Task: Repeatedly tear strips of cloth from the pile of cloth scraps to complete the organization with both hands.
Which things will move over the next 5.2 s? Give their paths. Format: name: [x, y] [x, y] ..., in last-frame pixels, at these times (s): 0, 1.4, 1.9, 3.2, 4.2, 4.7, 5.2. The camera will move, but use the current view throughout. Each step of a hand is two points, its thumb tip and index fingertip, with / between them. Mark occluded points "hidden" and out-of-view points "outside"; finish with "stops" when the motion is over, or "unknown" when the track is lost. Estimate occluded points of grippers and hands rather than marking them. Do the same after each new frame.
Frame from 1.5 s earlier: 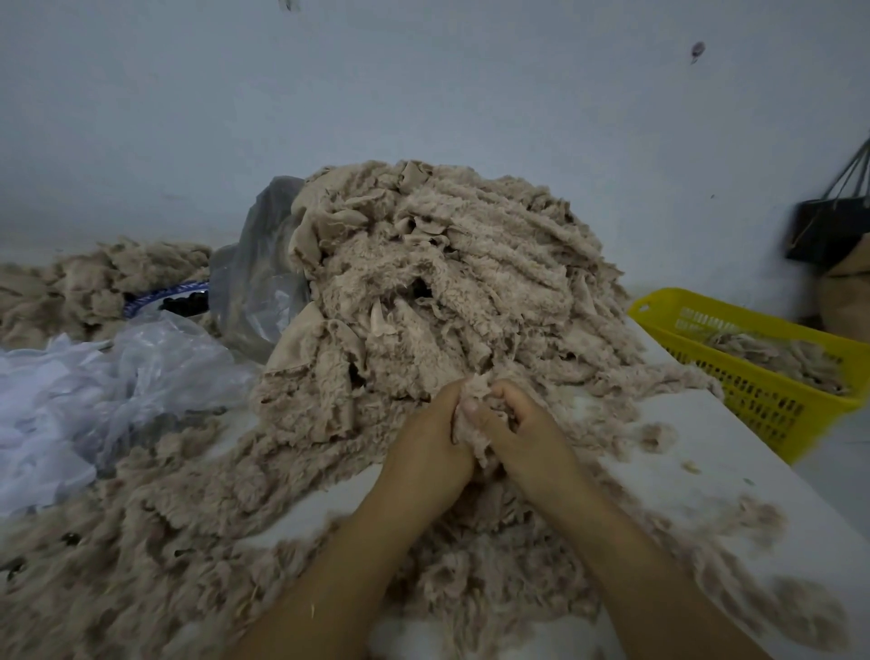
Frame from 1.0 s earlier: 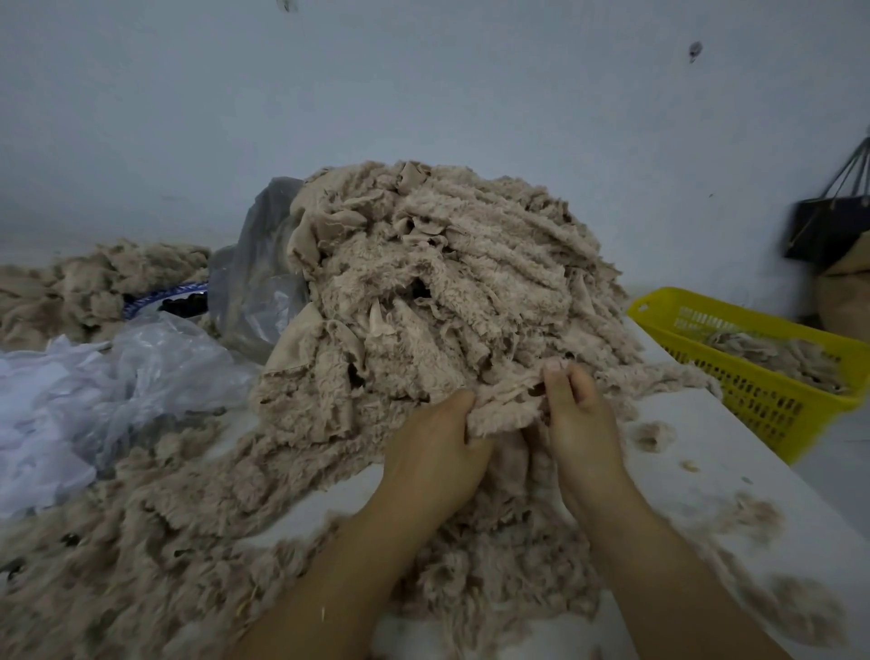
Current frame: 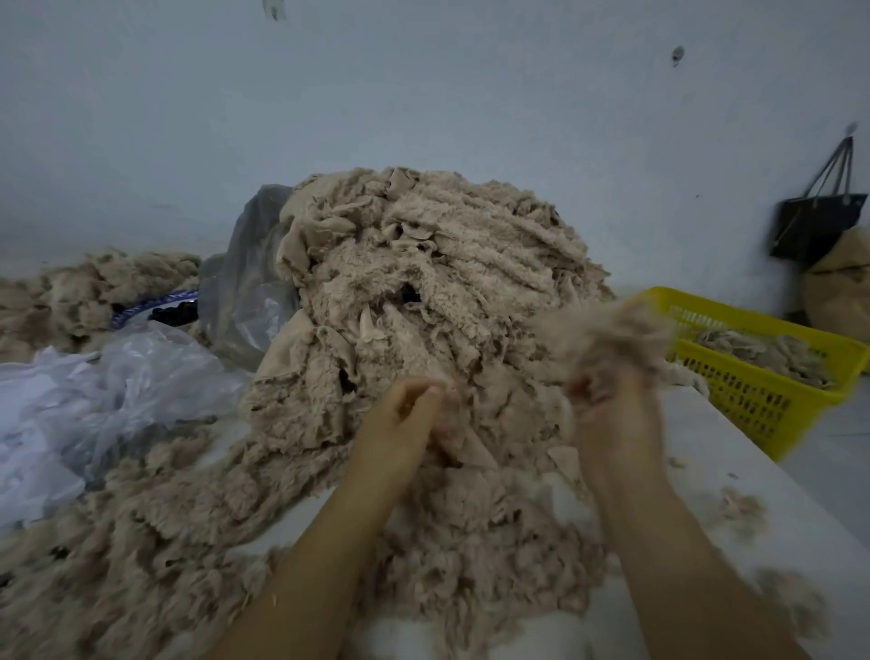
beige fuzzy cloth scrap: [446, 408] [413, 387] [427, 419] [484, 446] [506, 419] [544, 431] [472, 405]
left hand: [438, 381]/[450, 386] [435, 389]/[438, 404] [388, 372]/[428, 380] [316, 386]/[311, 403] [385, 358]/[392, 401] [395, 375]/[400, 396] [444, 398]/[455, 417]
right hand: [599, 350]/[593, 348] [423, 436]/[409, 431] [473, 381]/[443, 404] [491, 378]/[475, 394] [573, 358]/[549, 354] [605, 363]/[559, 362] [535, 350]/[474, 359]

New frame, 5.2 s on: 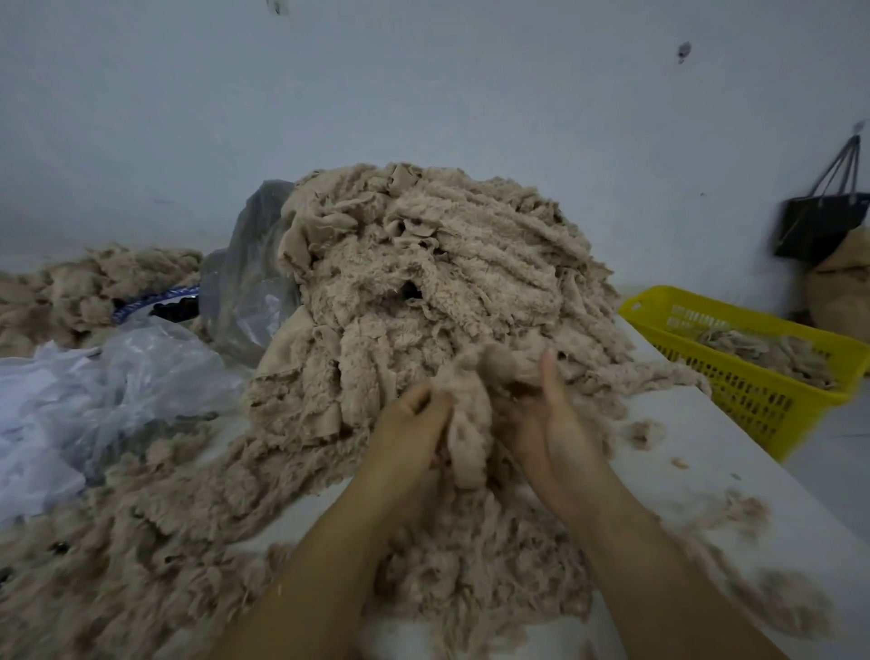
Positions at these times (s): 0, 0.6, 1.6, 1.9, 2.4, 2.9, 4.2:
beige fuzzy cloth scrap: [473, 401] [452, 405] [433, 411] [412, 402] [435, 393] [438, 422] [437, 450]
left hand: [445, 394]/[456, 413] [376, 363]/[386, 366] [394, 357]/[431, 352] [361, 348]/[400, 334] [474, 385]/[472, 400] [494, 448]/[481, 443] [447, 391]/[458, 412]
right hand: [537, 346]/[475, 355] [511, 359]/[481, 382] [487, 375]/[480, 391] [453, 420]/[472, 446] [503, 375]/[495, 390] [473, 402]/[467, 417] [429, 443]/[449, 475]

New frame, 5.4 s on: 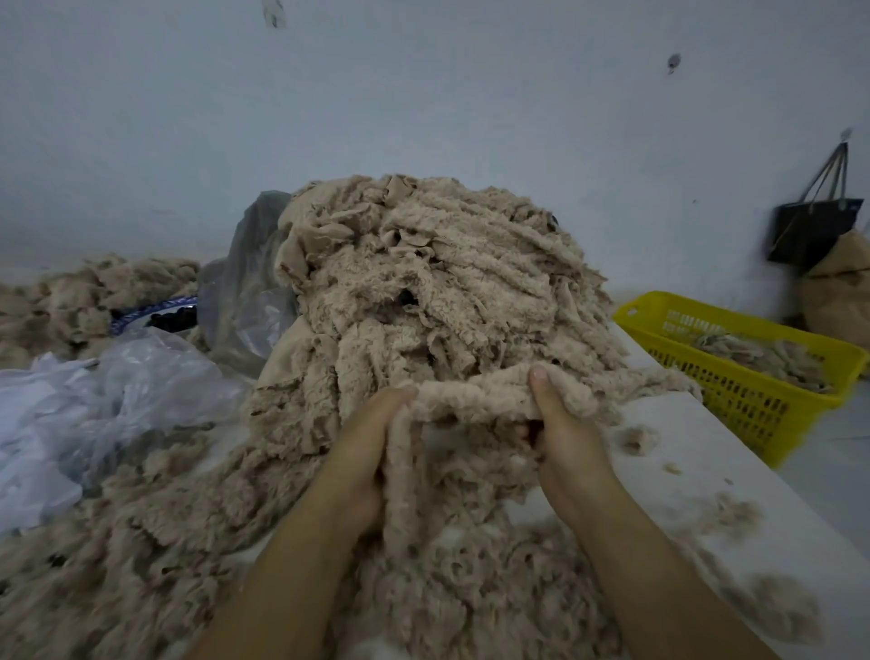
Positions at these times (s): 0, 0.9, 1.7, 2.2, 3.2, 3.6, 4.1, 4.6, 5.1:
beige fuzzy cloth scrap: [462, 401] [446, 402] [588, 341] hidden hidden hidden hidden hidden hidden
beige fuzzy cloth scrap: hidden hidden hidden [464, 399] [471, 405] [459, 427] [434, 435] [427, 427] [388, 409]
left hand: [422, 387]/[433, 399] [428, 394]/[451, 391] [417, 379]/[445, 388] [428, 401]/[450, 417] [419, 367]/[441, 375] [455, 392]/[474, 404] [421, 376]/[446, 393] [407, 369]/[425, 394] [358, 364]/[392, 378]
right hand: [531, 367]/[503, 386] [440, 419]/[433, 415] [604, 348]/[584, 345] [484, 397]/[457, 413] [502, 373]/[474, 399] [486, 384]/[467, 394] [468, 384]/[430, 400] [445, 409]/[423, 423] [535, 352]/[527, 412]

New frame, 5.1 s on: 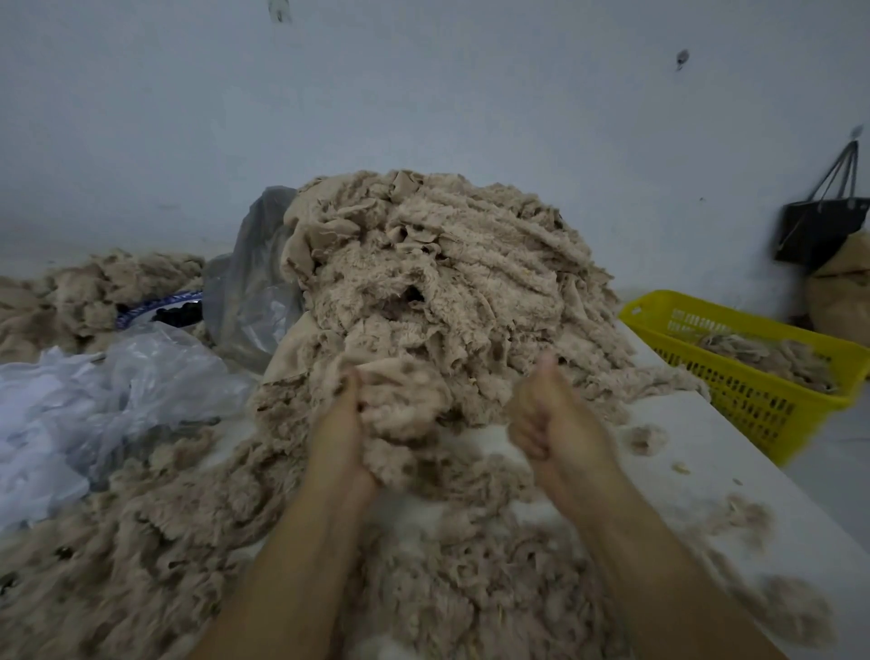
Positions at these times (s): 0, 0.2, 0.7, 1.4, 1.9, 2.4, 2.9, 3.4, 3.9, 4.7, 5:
beige fuzzy cloth scrap: [394, 406] [407, 402] [446, 377] [475, 419] [699, 410] hidden hidden hidden hidden hidden hidden
beige fuzzy cloth scrap: hidden hidden hidden hidden hidden [487, 424] [476, 385] [472, 390] [451, 406] [448, 407] [461, 434]
left hand: [364, 360]/[398, 374] [369, 358]/[406, 364] [414, 370]/[421, 359] [474, 395]/[485, 391] [377, 391]/[389, 409] [468, 422]/[465, 443] [436, 392]/[438, 407] [407, 374]/[428, 375] [438, 378]/[457, 385] [401, 368]/[423, 366] [471, 389]/[486, 399]
right hand: [544, 350]/[536, 410] [512, 385]/[516, 408] [473, 396]/[455, 410] [473, 404]/[461, 392] [572, 360]/[536, 369] [504, 379]/[478, 395] [527, 371]/[519, 383] [534, 373]/[532, 391] [493, 382]/[474, 380] [516, 381]/[524, 423] [484, 387]/[480, 415]

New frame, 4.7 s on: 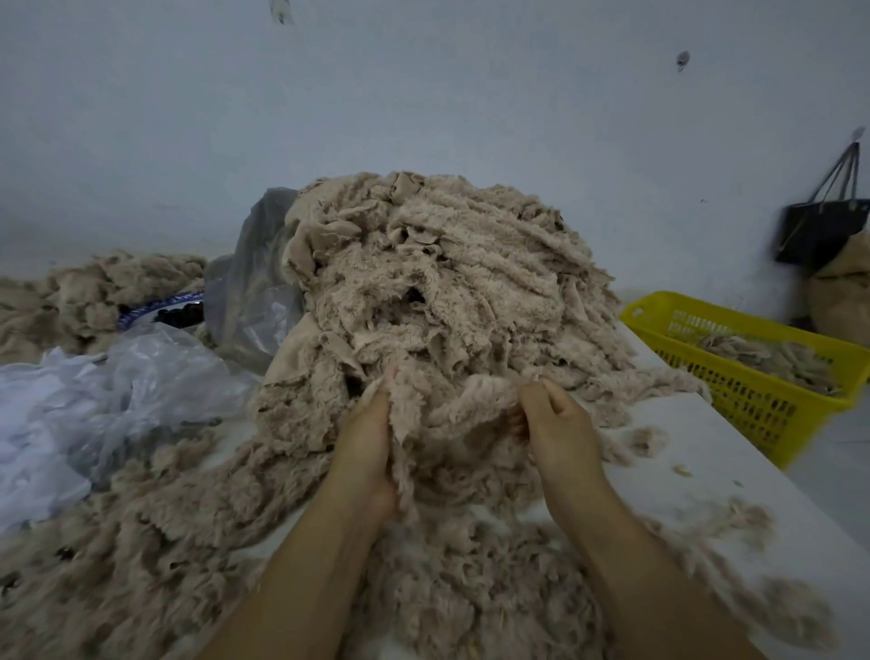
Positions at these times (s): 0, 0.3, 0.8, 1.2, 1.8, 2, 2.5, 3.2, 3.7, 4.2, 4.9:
beige fuzzy cloth scrap: [449, 408] [462, 435] [406, 406] [396, 393] [450, 425] [544, 358] hidden hidden hidden hidden hidden
beige fuzzy cloth scrap: hidden hidden hidden hidden hidden hidden [434, 391] [449, 411] [449, 406] [450, 405] [456, 399]
left hand: [402, 370]/[424, 367] [471, 390]/[487, 400] [390, 370]/[424, 364] [384, 378]/[401, 357] [440, 396]/[468, 408] [413, 374]/[441, 386] [407, 386]/[438, 399] [449, 387]/[467, 393] [383, 373]/[411, 366] [404, 385]/[401, 371] [467, 403]/[476, 396]
right hand: [516, 383]/[525, 424] [485, 388]/[480, 416] [452, 416]/[435, 454] [476, 417]/[493, 443] [424, 441]/[430, 420] [566, 357]/[541, 367] [528, 378]/[499, 399] [438, 442]/[431, 455] [525, 398]/[518, 396] [547, 397]/[548, 389] [477, 394]/[471, 405]

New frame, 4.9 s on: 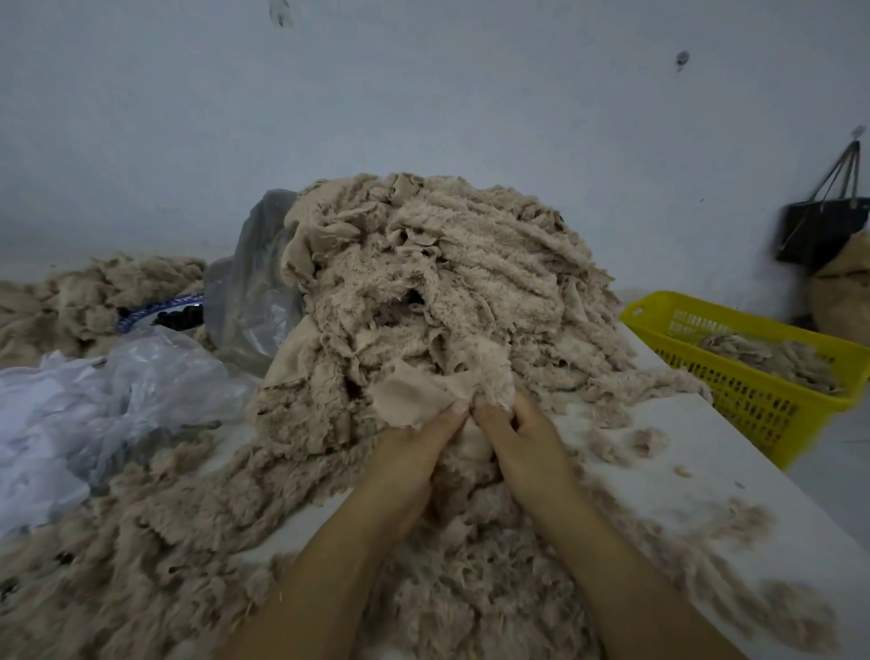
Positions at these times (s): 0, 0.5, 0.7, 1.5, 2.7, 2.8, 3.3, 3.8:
beige fuzzy cloth scrap: [455, 401] [466, 413] [458, 409] [460, 423] [451, 428] [458, 432] [419, 413] [401, 391]
left hand: [466, 406]/[476, 399] [456, 393]/[467, 385] [459, 397]/[473, 381] [413, 385]/[438, 388] [445, 398]/[464, 388] [454, 401]/[462, 389] [353, 357]/[396, 360] [344, 362]/[368, 337]
right hand: [477, 397]/[470, 408] [495, 371]/[497, 393] [470, 399]/[480, 424] [520, 369]/[495, 378] [478, 385]/[468, 413] [486, 383]/[478, 410] [548, 356]/[526, 371] [480, 407]/[474, 395]

